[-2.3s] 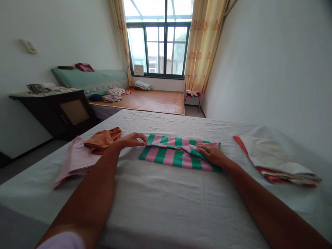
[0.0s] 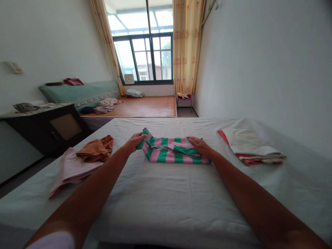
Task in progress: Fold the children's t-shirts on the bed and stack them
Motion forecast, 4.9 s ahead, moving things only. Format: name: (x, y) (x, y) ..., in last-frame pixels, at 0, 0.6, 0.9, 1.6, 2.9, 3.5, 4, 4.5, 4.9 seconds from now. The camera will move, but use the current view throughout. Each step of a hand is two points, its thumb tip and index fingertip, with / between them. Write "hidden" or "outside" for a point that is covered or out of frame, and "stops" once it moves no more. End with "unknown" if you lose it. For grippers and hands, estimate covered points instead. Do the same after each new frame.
green and pink striped t-shirt: (175, 150) (194, 152) (194, 151) (189, 150) (243, 139) (249, 142) stops
orange t-shirt with cartoon print: (96, 149) (96, 149) (96, 149) (96, 149) (96, 149) (109, 142) (118, 137) (159, 133) (187, 111)
left hand: (149, 136)/(148, 136) (198, 141)/(195, 140) (195, 136)/(195, 135) (180, 149)/(177, 142) (177, 149)/(178, 144) unknown
right hand: (189, 140)/(185, 139) (209, 133)/(204, 134) unknown

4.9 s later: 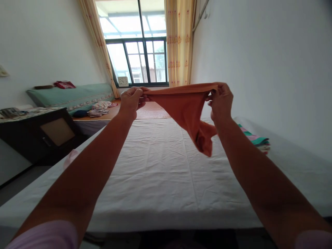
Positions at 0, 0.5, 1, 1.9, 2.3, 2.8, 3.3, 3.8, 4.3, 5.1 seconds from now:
orange t-shirt with cartoon print: (186, 111) (181, 133) (164, 138) (163, 143) (165, 153) (163, 147) (164, 151) (162, 152) (166, 154) (167, 145)
left hand: (143, 91)/(145, 92) (158, 102)/(156, 102) (141, 119)/(139, 119) (128, 164)/(130, 163) (131, 155)/(130, 155) (135, 151)/(136, 146) (123, 167)/(125, 168) (141, 143)/(143, 139) (144, 136)/(146, 135) (145, 152)/(143, 152)
right hand: (213, 85)/(212, 86) (201, 95)/(204, 99) (164, 157)/(162, 158) (197, 148)/(200, 147) (196, 151)/(193, 152) (189, 143)/(195, 147) (195, 150)/(201, 152) (190, 139)/(190, 134) (186, 134)/(187, 131) (189, 143)/(195, 144)

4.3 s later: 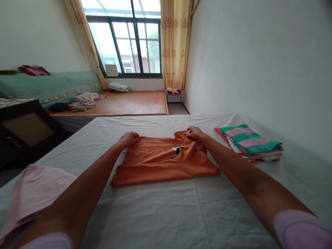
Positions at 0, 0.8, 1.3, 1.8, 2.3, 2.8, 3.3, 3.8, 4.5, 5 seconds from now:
orange t-shirt with cartoon print: (163, 159) (165, 152) (166, 152) (163, 151) (165, 152) (164, 153) (166, 158) (164, 157) (165, 158) (167, 157)
left hand: (136, 139)/(139, 137) (137, 162)/(134, 161) (138, 154)/(139, 152) (146, 159)/(147, 159) (140, 146)/(141, 145) (139, 134)/(141, 134) (130, 159)/(135, 157) (131, 159)/(137, 157) (130, 160)/(135, 158) (130, 151)/(135, 148)
right hand: (186, 136)/(187, 131) (192, 149)/(198, 150) (198, 145)/(198, 144) (183, 145)/(180, 146) (190, 131)/(189, 129) (182, 130)/(184, 130) (204, 161)/(198, 154) (198, 163)/(193, 161) (197, 146)/(196, 148) (199, 134)/(198, 133)

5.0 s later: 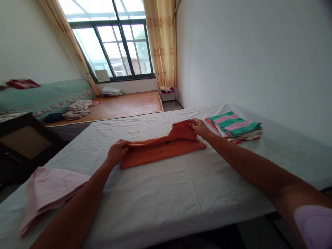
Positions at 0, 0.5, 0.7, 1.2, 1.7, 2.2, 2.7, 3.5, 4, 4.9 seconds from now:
orange t-shirt with cartoon print: (162, 147) (160, 150) (162, 146) (160, 144) (161, 146) (162, 148) (163, 147) (187, 141) (182, 142) (183, 141)
left hand: (128, 146)/(132, 144) (128, 153)/(133, 153) (129, 139)/(131, 137) (137, 130)/(136, 130) (130, 148)/(132, 149) (124, 145)/(128, 142) (131, 148)/(129, 148) (190, 128)/(190, 128) (174, 135)/(177, 132) (181, 146)/(181, 139)
right hand: (187, 124)/(187, 123) (189, 144)/(189, 144) (184, 120)/(184, 121) (176, 112)/(174, 112) (190, 141)/(185, 142) (188, 135)/(180, 134) (192, 129)/(189, 126) (203, 127)/(198, 125) (186, 135)/(178, 130) (190, 136)/(188, 125)

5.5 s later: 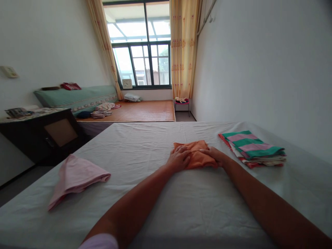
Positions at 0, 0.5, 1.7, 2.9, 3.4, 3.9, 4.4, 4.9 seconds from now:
orange t-shirt with cartoon print: (196, 154) (238, 114) (255, 142) stops
light pink t-shirt: (78, 176) (78, 176) (79, 183) (180, 152) (177, 163) (176, 153) (177, 155) (176, 156)
left hand: (189, 156)/(191, 151) (181, 150)/(182, 145) (89, 178)/(85, 178) (150, 128)/(148, 130) (152, 152)/(156, 146) (153, 130)/(153, 129) (146, 155)/(146, 149) (140, 157)/(142, 158)
right hand: (198, 151)/(196, 149) (246, 121)/(247, 117) (186, 166)/(188, 169) (197, 116)/(196, 115) (190, 149)/(189, 149) (194, 118)/(195, 119) (203, 167)/(200, 164) (212, 161)/(208, 160)

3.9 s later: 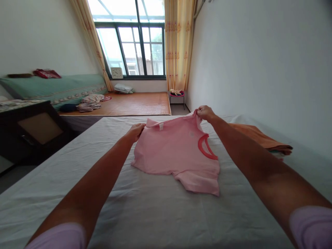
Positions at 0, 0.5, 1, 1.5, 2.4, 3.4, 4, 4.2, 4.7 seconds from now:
light pink t-shirt: (175, 151) (177, 154) (181, 160) (181, 150) (176, 168) (177, 151) (175, 151) (175, 151) (172, 148)
left hand: (149, 126)/(150, 125) (142, 155)/(142, 147) (136, 160)/(138, 160) (148, 131)/(148, 128) (129, 175)/(132, 174) (139, 156)/(136, 157) (137, 149)/(137, 147) (144, 139)/(144, 136) (147, 129)/(148, 130)
right hand: (195, 112)/(195, 113) (207, 168)/(203, 164) (219, 162)/(214, 160) (208, 136)/(204, 133) (216, 169)/(220, 175) (218, 167)/(211, 155) (210, 143)/(208, 140) (202, 134)/(202, 132) (190, 125)/(191, 124)

